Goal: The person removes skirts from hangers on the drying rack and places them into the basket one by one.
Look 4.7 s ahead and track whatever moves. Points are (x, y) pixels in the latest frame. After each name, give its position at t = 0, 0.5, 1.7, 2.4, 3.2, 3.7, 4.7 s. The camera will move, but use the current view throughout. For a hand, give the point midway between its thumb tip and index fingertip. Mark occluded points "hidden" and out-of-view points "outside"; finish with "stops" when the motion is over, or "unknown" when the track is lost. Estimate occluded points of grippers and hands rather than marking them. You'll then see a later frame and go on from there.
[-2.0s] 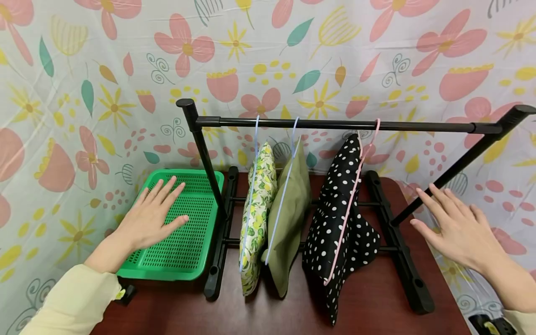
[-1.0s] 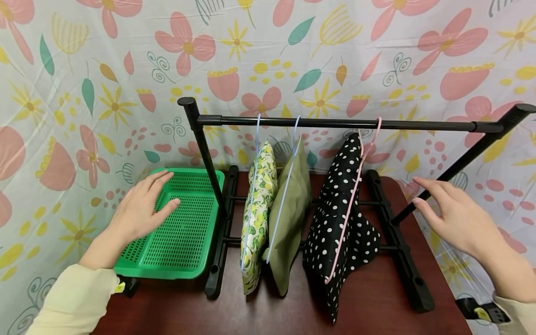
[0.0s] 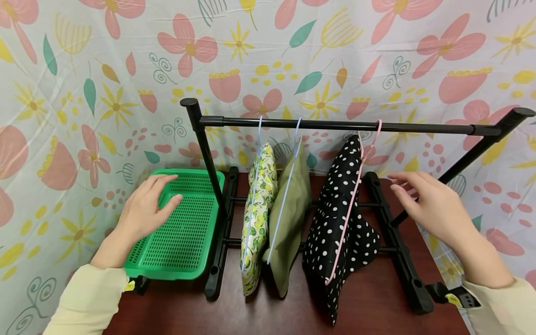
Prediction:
light blue hanger: (255, 181) (255, 181) (255, 181) (255, 181) (255, 181) (255, 181) (270, 189)
left hand: (188, 187) (192, 186) (212, 190) (222, 193) (227, 199) (232, 201) (234, 205)
right hand: (400, 183) (384, 173) (325, 157) (293, 154) (271, 157) (267, 160) (272, 163)

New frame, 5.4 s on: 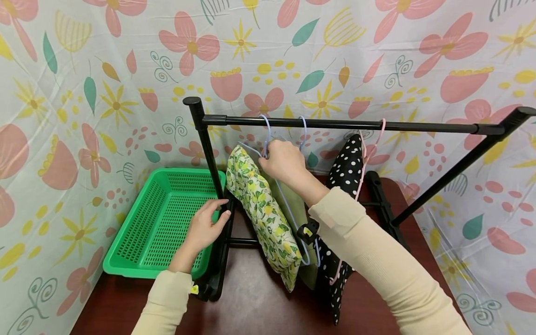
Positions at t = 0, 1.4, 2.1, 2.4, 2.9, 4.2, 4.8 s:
light blue hanger: (277, 186) (281, 180) (283, 179) (284, 179) (288, 179) (302, 181) (303, 181)
left hand: (238, 206) (242, 209) (244, 205) (246, 205) (251, 203) (250, 209) (248, 205)
right hand: (272, 160) (276, 156) (279, 156) (279, 157) (282, 157) (300, 159) (307, 161)

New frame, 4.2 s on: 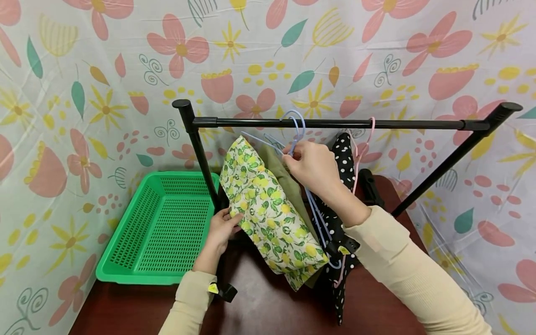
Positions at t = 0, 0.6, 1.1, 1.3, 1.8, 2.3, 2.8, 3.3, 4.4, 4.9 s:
lemon-print skirt: (266, 211) (266, 212) (265, 211) (265, 212) (259, 208) (248, 205) (235, 203) (221, 199) (201, 192) (197, 190)
light blue hanger: (295, 181) (296, 181) (299, 181) (299, 181) (294, 181) (286, 181) (282, 184) (278, 183) (280, 184) (283, 183)
left hand: (245, 210) (242, 207) (237, 203) (235, 202) (228, 195) (214, 188) (198, 185) (177, 181) (125, 168) (117, 161)
right hand: (292, 159) (299, 161) (298, 158) (298, 159) (296, 163) (294, 166) (290, 167) (288, 166) stops

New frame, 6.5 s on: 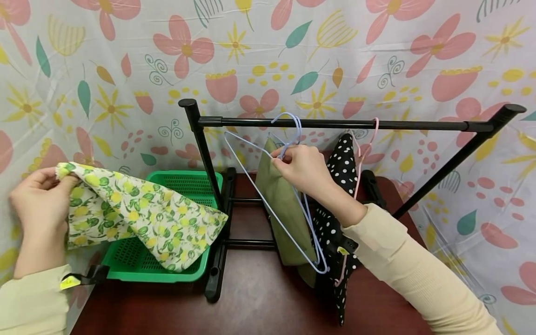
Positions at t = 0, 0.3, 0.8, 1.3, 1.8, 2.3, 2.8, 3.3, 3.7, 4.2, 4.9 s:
lemon-print skirt: hidden (152, 216) (156, 224) (162, 235) (168, 238) (177, 238) (183, 239) stops
light blue hanger: hidden (281, 184) (281, 183) (287, 182) (296, 181) (308, 181) (320, 181) (330, 180) (340, 179) (351, 176) (359, 174)

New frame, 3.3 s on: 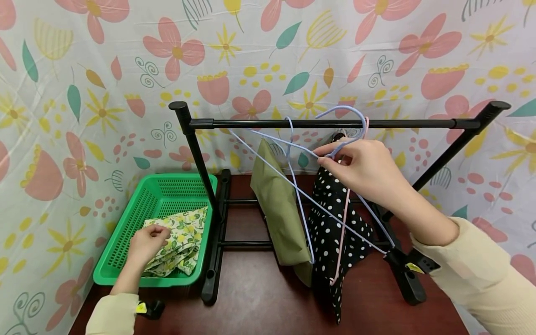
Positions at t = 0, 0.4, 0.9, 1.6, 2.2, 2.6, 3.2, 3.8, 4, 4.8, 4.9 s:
light blue hanger: (322, 180) (332, 178) (343, 175) (350, 173) (357, 169) (367, 167) (385, 165) (404, 174) (407, 178) (413, 198) (411, 200)
left hand: (178, 230) (181, 225) (183, 222) (184, 221) (188, 221) (189, 222) (194, 222) stops
right hand: (327, 160) (339, 159) (355, 164) (371, 164) (385, 170) (402, 171) (426, 179) (444, 190) (448, 194) (453, 212) (451, 214)

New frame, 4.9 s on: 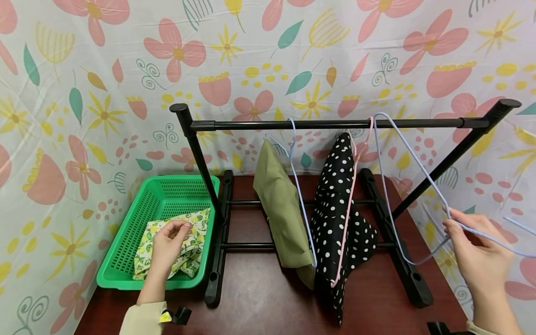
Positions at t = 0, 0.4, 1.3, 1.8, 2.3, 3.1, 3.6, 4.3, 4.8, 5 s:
light blue hanger: (418, 202) (418, 207) (418, 205) (418, 195) (413, 187) (397, 172) (391, 166) (387, 164) (384, 166) (383, 168)
left hand: (198, 224) (199, 225) (200, 224) (202, 221) (205, 219) (217, 217) (225, 216) (230, 213) (234, 212) (235, 212)
right hand: (459, 216) (457, 221) (451, 209) (452, 198) (446, 185) (422, 162) (413, 153) (410, 158) (398, 151) (397, 152)

